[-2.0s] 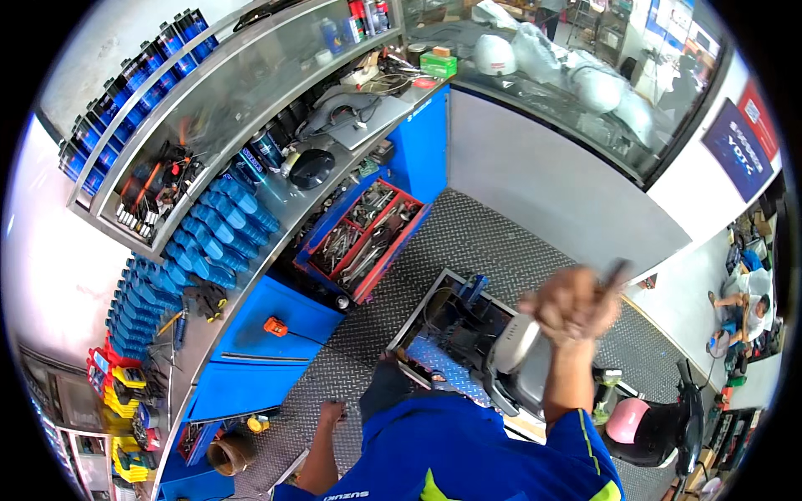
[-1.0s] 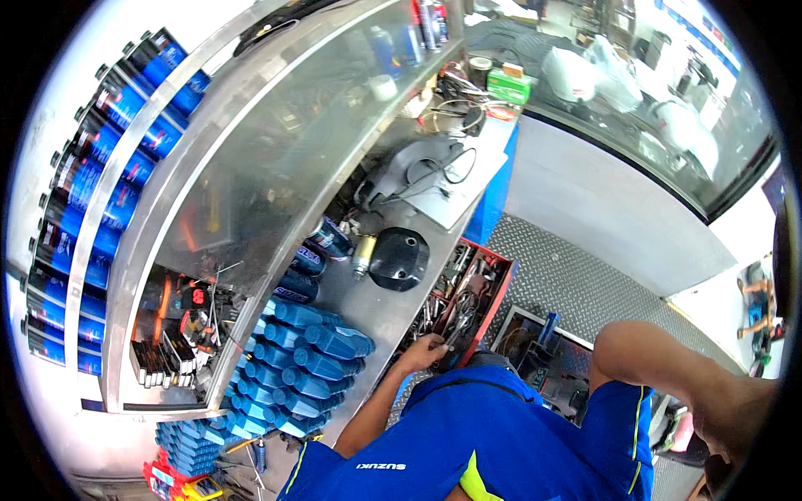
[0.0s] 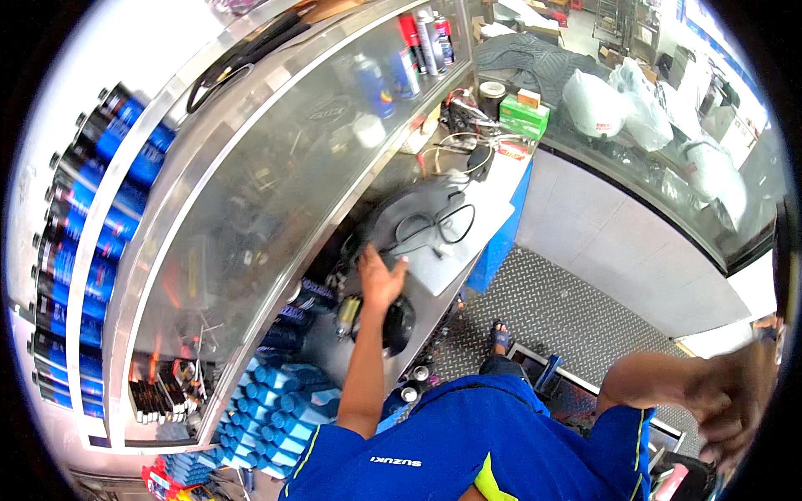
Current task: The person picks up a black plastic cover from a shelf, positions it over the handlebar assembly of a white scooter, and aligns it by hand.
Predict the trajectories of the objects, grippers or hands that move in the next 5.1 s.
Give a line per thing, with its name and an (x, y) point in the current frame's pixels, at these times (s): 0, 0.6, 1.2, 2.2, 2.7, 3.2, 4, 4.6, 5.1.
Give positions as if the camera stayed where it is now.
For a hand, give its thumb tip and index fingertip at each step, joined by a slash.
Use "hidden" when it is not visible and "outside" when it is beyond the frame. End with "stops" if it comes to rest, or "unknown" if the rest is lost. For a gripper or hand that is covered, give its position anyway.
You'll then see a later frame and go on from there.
black plastic handlebar cover: (407, 213) (406, 209) (429, 184) (656, 252) (731, 314) (747, 364) hidden hidden hidden
left hand: (406, 262)/(371, 244) (395, 245)/(344, 232) (414, 234)/(349, 207) (636, 250)/(651, 197) (721, 288)/(746, 243) (767, 305)/(761, 335) unknown

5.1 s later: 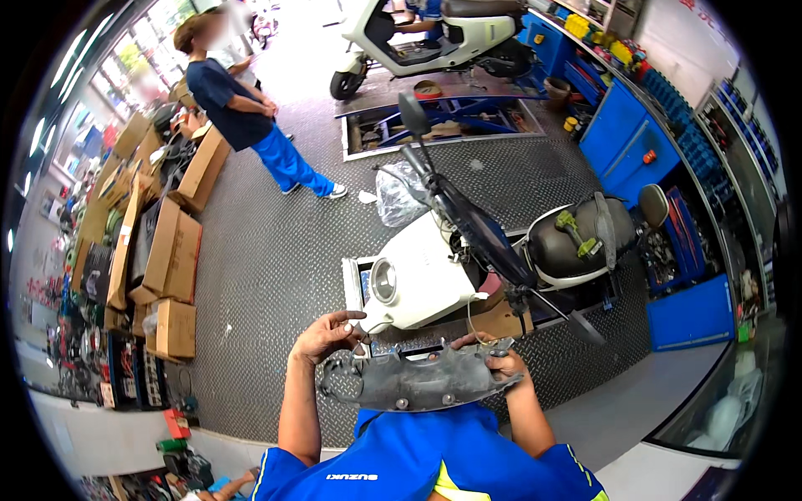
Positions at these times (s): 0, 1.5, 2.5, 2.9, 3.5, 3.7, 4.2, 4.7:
black plastic handlebar cover: (420, 381) (435, 315) (414, 294) (422, 303) stops
left hand: (349, 327)/(364, 318) (463, 289)/(469, 289) (457, 288)/(461, 282) (455, 263)/(455, 260) (470, 267)/(465, 264) stops
right hand: (489, 363)/(463, 340) (483, 317)/(473, 299) (455, 298)/(470, 279) (456, 286)/(462, 279) (450, 294)/(458, 289) (443, 280)/(453, 276) (458, 286)/(460, 293) (461, 281)/(460, 288)

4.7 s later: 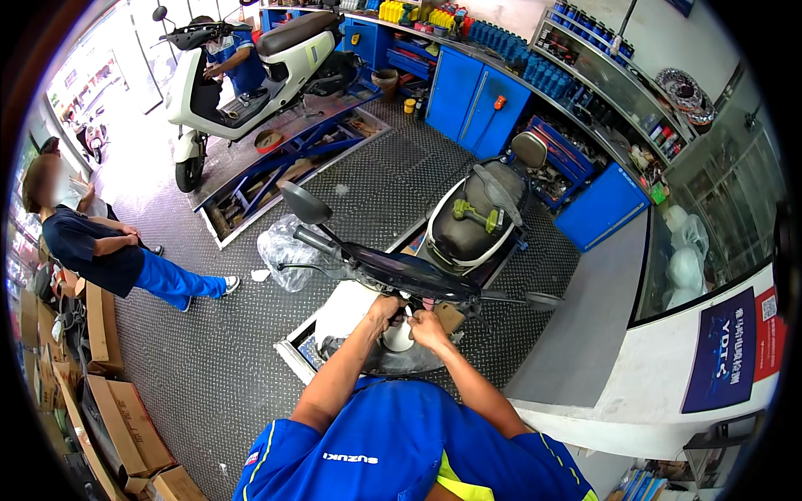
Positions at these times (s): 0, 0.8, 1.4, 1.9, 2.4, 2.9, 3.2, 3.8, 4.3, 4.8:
left hand: (407, 300)/(407, 304) (405, 300)/(408, 303) (406, 299)/(409, 304) (404, 317)/(395, 311) (402, 315)/(396, 314) (396, 325)/(398, 320) (394, 320)/(395, 315) (399, 322)/(399, 317) (400, 319)/(400, 314) (400, 314)/(405, 311)
right hand: (410, 320)/(411, 326) (413, 315)/(415, 320) (412, 310)/(415, 316) (413, 310)/(417, 313) (403, 307)/(403, 311) stops

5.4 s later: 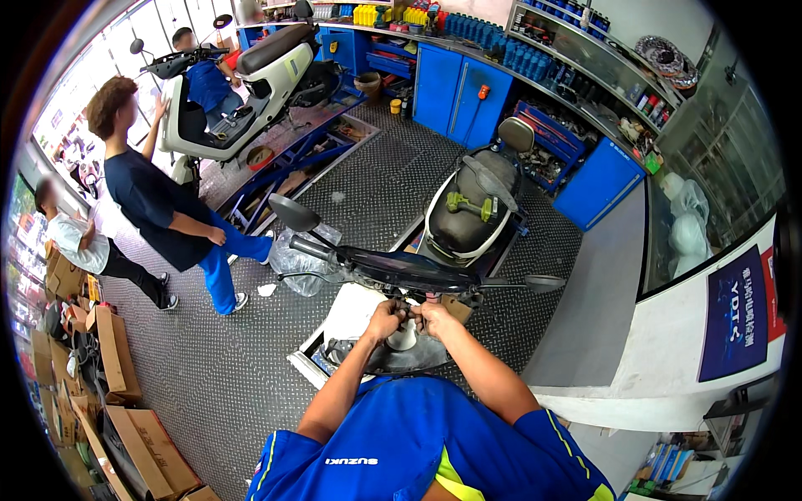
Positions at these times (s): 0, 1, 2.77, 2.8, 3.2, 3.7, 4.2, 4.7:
black plastic handlebar cover: (399, 359) (399, 359) (408, 322) (408, 321) (404, 324) (402, 321) (410, 319) (405, 324)
left hand: (404, 311)/(408, 309) (416, 304)/(410, 316) (362, 287)/(358, 280) (355, 287)/(350, 281) (328, 290)/(319, 289) (332, 281)/(349, 278) (333, 278)/(348, 278) (338, 279)/(334, 284)
right hand: (409, 306)/(410, 308) (443, 334)/(443, 319) (471, 315)/(460, 319) (471, 315)/(459, 319) (479, 314)/(460, 321) stops

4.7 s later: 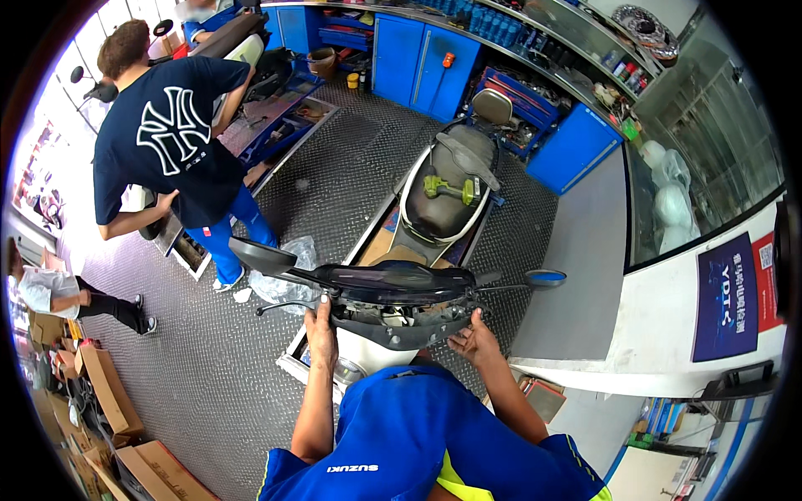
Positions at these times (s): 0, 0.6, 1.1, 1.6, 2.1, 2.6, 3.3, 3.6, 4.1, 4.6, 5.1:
black plastic handlebar cover: (401, 334) (397, 326) (392, 324) (391, 323) (392, 324) (391, 328) (372, 345) (362, 345) (352, 354) (345, 351) (335, 362)
left hand: (322, 299)/(318, 299) (321, 297)/(324, 293) (313, 300)/(328, 291) (312, 301)/(327, 288) (308, 306)/(324, 294) (313, 311)/(319, 303) (282, 321)/(296, 307) (273, 324)/(286, 310) (261, 324)/(278, 310) (253, 317)/(273, 304) (252, 299)/(272, 292)
right hand: (478, 308)/(459, 317) (476, 297)/(454, 304) (462, 303)/(436, 310) (454, 300)/(428, 308) (456, 301)/(433, 306) (455, 305)/(435, 310) (435, 327)/(423, 335) (435, 323)/(429, 327) (426, 333)/(421, 341) (413, 360)/(411, 355) (404, 383)/(398, 375)

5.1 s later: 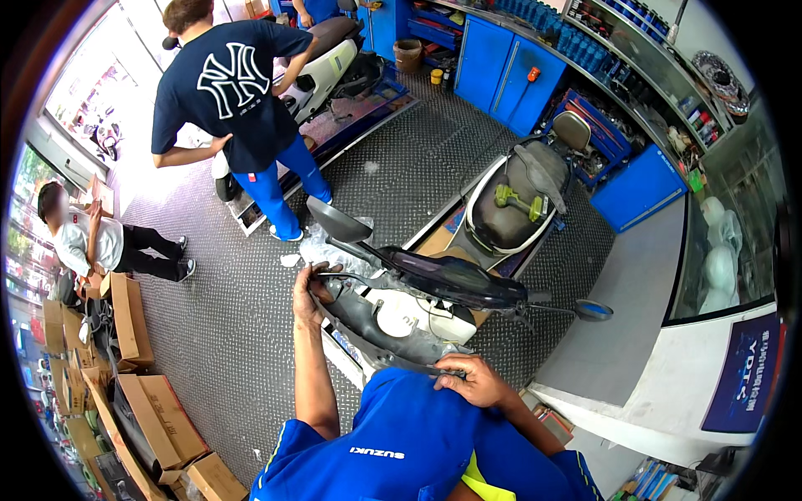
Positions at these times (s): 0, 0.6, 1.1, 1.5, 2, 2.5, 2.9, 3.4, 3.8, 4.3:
black plastic handlebar cover: (376, 344) (371, 349) (396, 339) (405, 343) (415, 342) (413, 343) (419, 344) (414, 352) (418, 351) (422, 340)
left hand: (306, 265)/(328, 263) (316, 268)/(315, 276) (326, 254)/(326, 269) (309, 281)/(335, 278) (354, 277)/(382, 271) (356, 280)/(383, 274) (366, 282)/(390, 277) (347, 281)/(372, 274) (352, 288)/(388, 278) (360, 288)/(382, 276)
right hand: (439, 380)/(434, 371) (423, 393)/(417, 376) (467, 373)/(458, 362) (480, 374)/(470, 373) (482, 372)/(471, 370) (484, 373)/(474, 373) (493, 375)/(484, 374) (461, 346)/(465, 345) (457, 332)/(460, 336) (484, 341)/(487, 334)

